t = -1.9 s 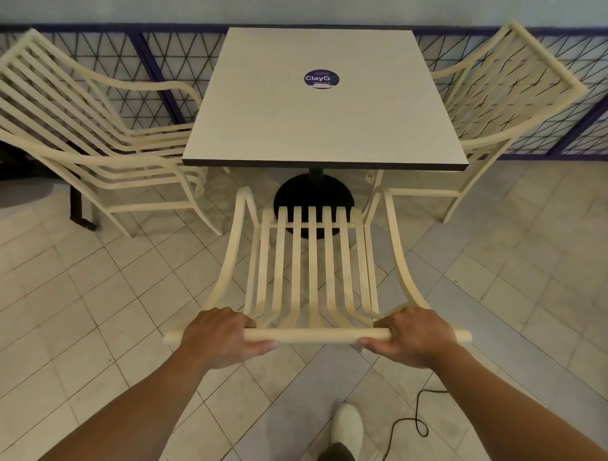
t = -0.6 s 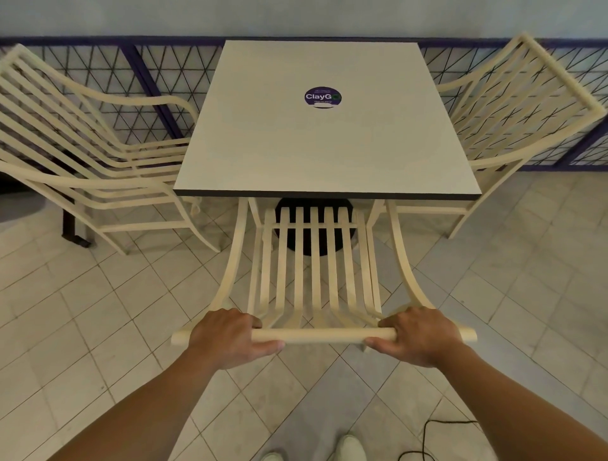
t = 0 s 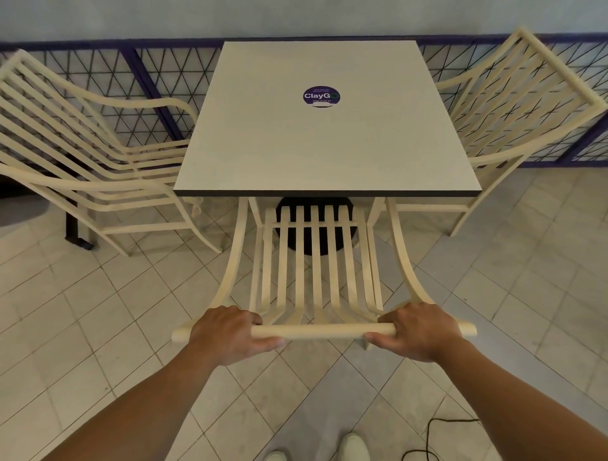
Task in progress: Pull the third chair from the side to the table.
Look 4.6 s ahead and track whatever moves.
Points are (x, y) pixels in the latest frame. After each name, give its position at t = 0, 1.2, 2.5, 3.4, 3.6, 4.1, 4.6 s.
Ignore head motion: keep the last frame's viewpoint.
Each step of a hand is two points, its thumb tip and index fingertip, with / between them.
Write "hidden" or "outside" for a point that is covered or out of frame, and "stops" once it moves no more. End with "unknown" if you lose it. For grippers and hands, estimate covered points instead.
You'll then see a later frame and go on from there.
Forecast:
cream slatted armchair: (316, 277) (313, 288) (313, 272) (318, 278) (319, 278) (319, 280) (324, 240)
left hand: (283, 342)/(265, 320) (278, 359)/(256, 345) (282, 336)/(260, 324) (288, 348)/(262, 335) (289, 345)/(264, 332) (287, 343)/(260, 333) (266, 418)/(247, 371)
right hand: (370, 334)/(377, 322) (365, 350)/(375, 338) (367, 335)/(372, 316) (373, 347)/(378, 328) (373, 345)/(380, 326) (372, 346)/(381, 315) (343, 398)/(349, 354)

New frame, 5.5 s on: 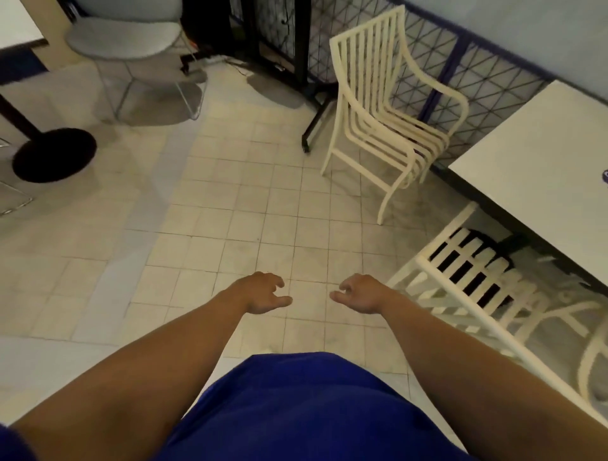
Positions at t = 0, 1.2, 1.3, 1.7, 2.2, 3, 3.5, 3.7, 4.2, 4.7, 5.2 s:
cream slatted armchair: (389, 124) (389, 124) (389, 124) (389, 124) (389, 124) (385, 114) (385, 119) (385, 119) (397, 123) (419, 131) (435, 138)
left hand: (292, 299)/(282, 283) (220, 101)/(219, 105) (224, 88)/(225, 92) (248, 40)/(253, 46) outside/(320, 4) (373, 19)/(381, 31) (384, 25)/(381, 41) (384, 27)/(382, 42) (396, 30)/(394, 45) (425, 37)/(422, 53) (442, 45)/(440, 59)
right hand: (329, 294)/(344, 287) (252, 102)/(265, 115) (254, 93)/(266, 107) (267, 54)/(280, 71) outside/(326, 16) (351, 31)/(356, 41) (354, 40)/(363, 44) (356, 38)/(364, 43) (368, 43)/(378, 48) (397, 53)/(406, 57) (417, 58)/(426, 62)

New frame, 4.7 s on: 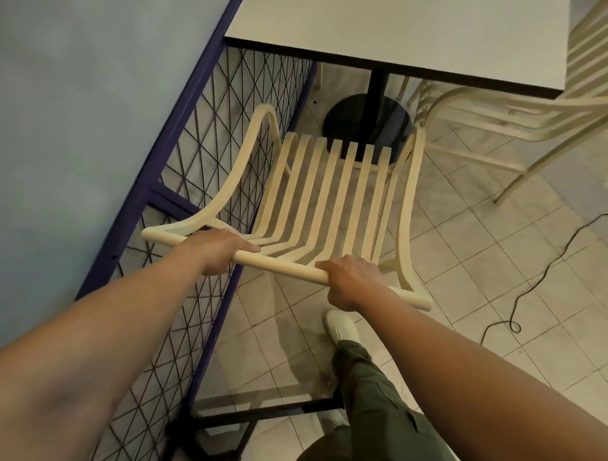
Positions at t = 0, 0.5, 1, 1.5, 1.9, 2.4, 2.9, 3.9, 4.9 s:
cream slatted armchair: (312, 217) (310, 193) (313, 185) (308, 185) (311, 189) (312, 191) (312, 194) (312, 192) (314, 185)
left hand: (226, 255)/(264, 244) (227, 214)/(262, 206) (228, 203)/(265, 194) (219, 205)/(261, 194) (221, 202)/(260, 193) (219, 209)/(262, 192) (212, 205)/(257, 193) (203, 199)/(247, 188) (210, 192)/(254, 184)
right hand: (330, 282)/(315, 264) (324, 237)/(308, 219) (327, 225)/(312, 210) (344, 234)/(313, 204) (344, 234)/(315, 203) (335, 231)/(321, 201) (338, 235)/(317, 206) (329, 234)/(310, 205) (333, 227)/(312, 200)

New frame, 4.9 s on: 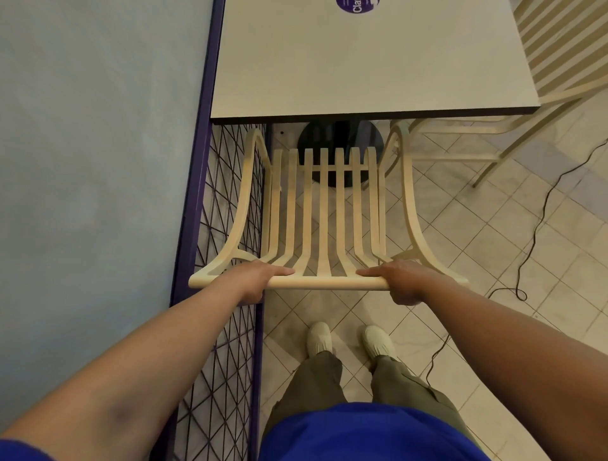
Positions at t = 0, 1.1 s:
left hand: (257, 288)/(295, 265) (299, 293)/(297, 265)
right hand: (390, 289)/(357, 266) (369, 293)/(359, 262)

